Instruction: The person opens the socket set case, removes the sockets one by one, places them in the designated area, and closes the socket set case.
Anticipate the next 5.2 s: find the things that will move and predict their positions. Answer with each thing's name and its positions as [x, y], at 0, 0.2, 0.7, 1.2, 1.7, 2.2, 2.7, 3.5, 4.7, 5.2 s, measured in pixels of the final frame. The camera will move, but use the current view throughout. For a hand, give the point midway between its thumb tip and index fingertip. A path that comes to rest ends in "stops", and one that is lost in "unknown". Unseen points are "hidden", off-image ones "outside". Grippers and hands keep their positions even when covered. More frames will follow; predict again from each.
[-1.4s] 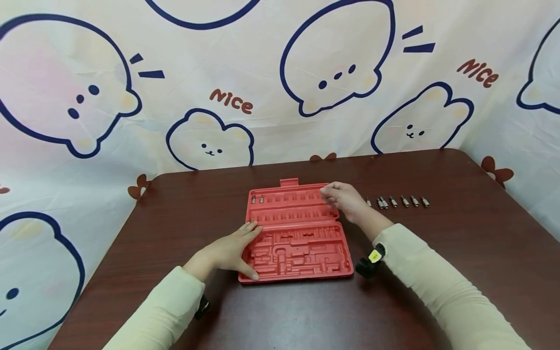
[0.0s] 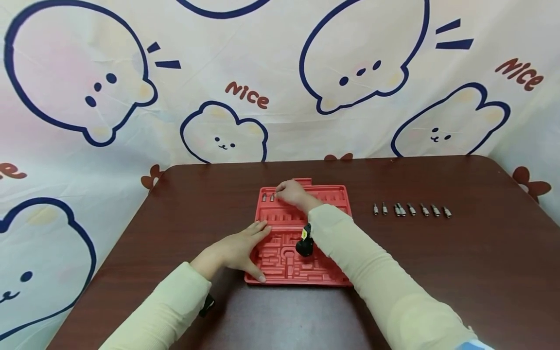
small silver bit socket: [272, 197] [272, 197] [272, 197] [278, 188] [304, 186] [334, 192] [376, 199] [447, 209] [461, 212] [459, 211]
right hand: [269, 193] [268, 194] [265, 191] [272, 183] [299, 179] [328, 183] [368, 190] [436, 196] [449, 203] [453, 197]

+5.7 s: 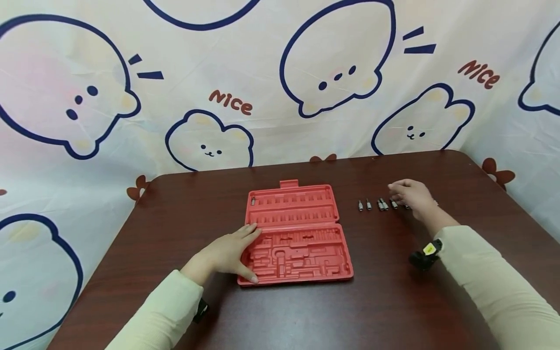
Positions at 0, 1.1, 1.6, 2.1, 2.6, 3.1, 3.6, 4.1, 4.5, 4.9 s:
small silver bit socket: [254, 201] [254, 201] [254, 201] [253, 201] [253, 201] [254, 195] [279, 188] [326, 195] [380, 193] [435, 195]
right hand: [384, 184] [287, 190] [260, 194] [249, 199] [247, 196] [249, 191] [275, 182] [321, 189] [374, 185] [427, 186]

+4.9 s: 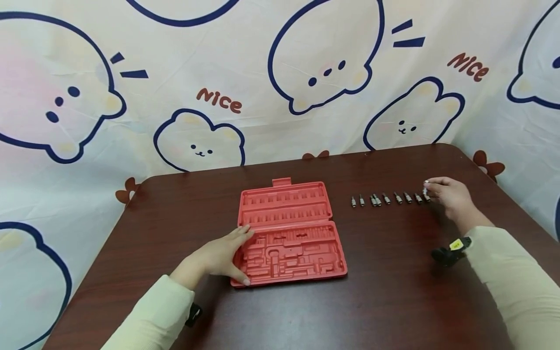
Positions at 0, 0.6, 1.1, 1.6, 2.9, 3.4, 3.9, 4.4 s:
small silver bit socket: [425, 191] [436, 196] stops
right hand: [418, 182] [428, 191] [428, 191] [428, 187] [319, 185] [313, 185] [314, 177] [318, 186]

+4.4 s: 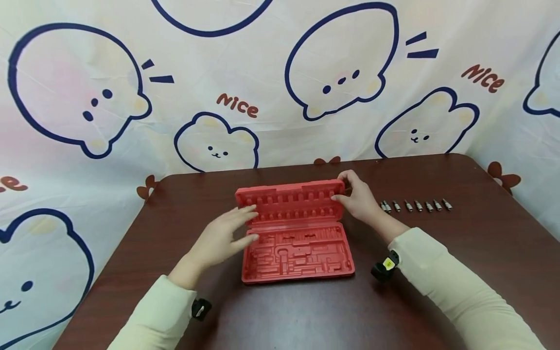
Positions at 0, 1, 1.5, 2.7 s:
red plastic socket set case: [295, 227] [298, 245] [297, 250] hidden
left hand: [253, 227] [259, 233] [263, 260] unknown
right hand: [329, 189] [331, 230] [318, 247] unknown

